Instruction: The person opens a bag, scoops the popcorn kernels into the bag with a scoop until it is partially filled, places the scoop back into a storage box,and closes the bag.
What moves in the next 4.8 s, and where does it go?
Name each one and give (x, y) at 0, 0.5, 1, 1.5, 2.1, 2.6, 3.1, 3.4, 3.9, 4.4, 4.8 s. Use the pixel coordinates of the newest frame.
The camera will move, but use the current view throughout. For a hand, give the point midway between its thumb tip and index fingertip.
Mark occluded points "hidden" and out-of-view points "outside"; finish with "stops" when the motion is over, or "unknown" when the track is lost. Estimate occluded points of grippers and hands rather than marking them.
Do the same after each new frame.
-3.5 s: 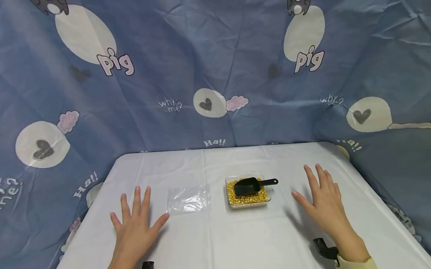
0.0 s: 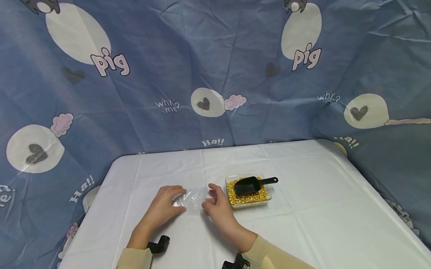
small clear plastic zip bag: (191, 201) (190, 201) (191, 204) (190, 205) (190, 207) (192, 207) (195, 206) (197, 204) stops
left hand: (181, 200) (181, 200) (181, 202) (181, 200) (185, 196) (186, 194) (190, 193) stops
right hand: (202, 194) (201, 199) (196, 203) (195, 205) (194, 203) (193, 200) (194, 196) (195, 195) (196, 197) (193, 200) (192, 200)

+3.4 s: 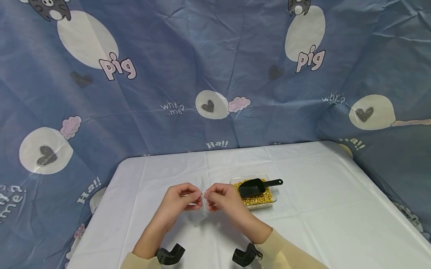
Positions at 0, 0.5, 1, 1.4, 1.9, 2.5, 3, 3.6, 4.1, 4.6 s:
left hand: (196, 194) (196, 191) (198, 194) (196, 194) (195, 194) (197, 195) (197, 196) (198, 195) (196, 195) (187, 196)
right hand: (200, 197) (201, 199) (198, 201) (197, 201) (201, 199) (204, 201) (205, 200) (205, 198) (206, 198) (211, 194)

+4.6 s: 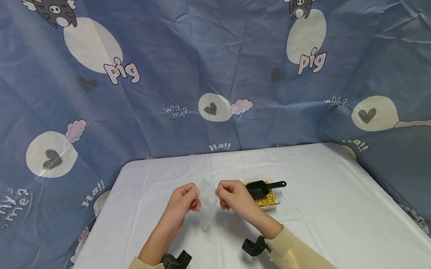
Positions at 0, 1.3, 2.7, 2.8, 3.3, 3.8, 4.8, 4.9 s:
small clear plastic zip bag: (207, 205) (209, 198) (212, 193) (212, 193) (210, 196) stops
left hand: (191, 198) (191, 196) (209, 186) (209, 187) (212, 188) (214, 190) (206, 188) (206, 188)
right hand: (214, 196) (220, 188) (218, 185) (218, 186) (214, 190) stops

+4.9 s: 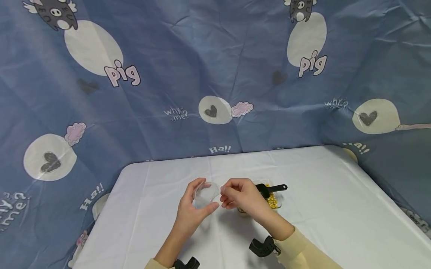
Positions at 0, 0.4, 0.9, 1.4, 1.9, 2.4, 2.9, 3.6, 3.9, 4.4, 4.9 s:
black plastic scoop: (263, 191) (263, 191) (263, 191) (263, 191) (263, 191) (265, 191) (264, 191) (266, 190) (268, 188) (275, 184) (283, 179)
right hand: (216, 192) (226, 188) (246, 184) (264, 179) (276, 178) (278, 180) (272, 187) (275, 187) (276, 182) (280, 177) (284, 175)

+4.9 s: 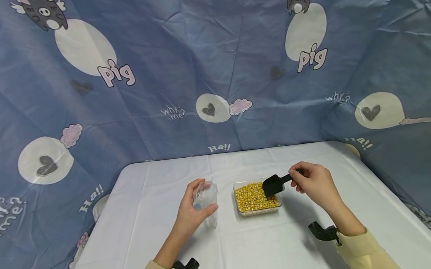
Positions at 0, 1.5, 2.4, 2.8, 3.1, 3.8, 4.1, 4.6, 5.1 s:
small clear plastic zip bag: (207, 200) (207, 200) (207, 200) (207, 201) (207, 201) (210, 203) (214, 204) (217, 206) (218, 207)
black plastic scoop: (276, 184) (267, 190) (263, 192) (262, 192) (262, 190) (262, 189) (261, 188) (259, 187) (253, 186)
left hand: (206, 192) (206, 192) (206, 192) (206, 192) (207, 192) (211, 195) (215, 197) (219, 199) (220, 200)
right hand: (284, 173) (273, 181) (272, 183) (272, 182) (273, 181) (274, 179) (274, 179) (272, 178) (268, 177)

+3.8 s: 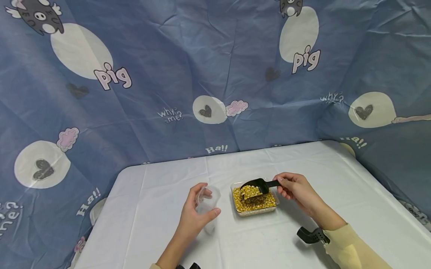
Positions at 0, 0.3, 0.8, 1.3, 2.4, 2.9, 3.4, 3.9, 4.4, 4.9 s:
small clear plastic zip bag: (208, 204) (212, 205) (214, 207) (216, 208) (217, 211) (215, 212) (215, 210) (214, 209) (211, 210) (209, 209)
black plastic scoop: (259, 188) (258, 187) (256, 186) (250, 185) (230, 199) (226, 202) (224, 200) (220, 200) (216, 197) (213, 196)
left hand: (209, 196) (213, 198) (216, 200) (218, 201) (222, 203) (222, 202) (221, 200) (218, 199) (214, 197) (211, 196)
right hand: (271, 179) (270, 179) (269, 178) (265, 177) (241, 186) (235, 192) (234, 190) (228, 189) (220, 188) (216, 190)

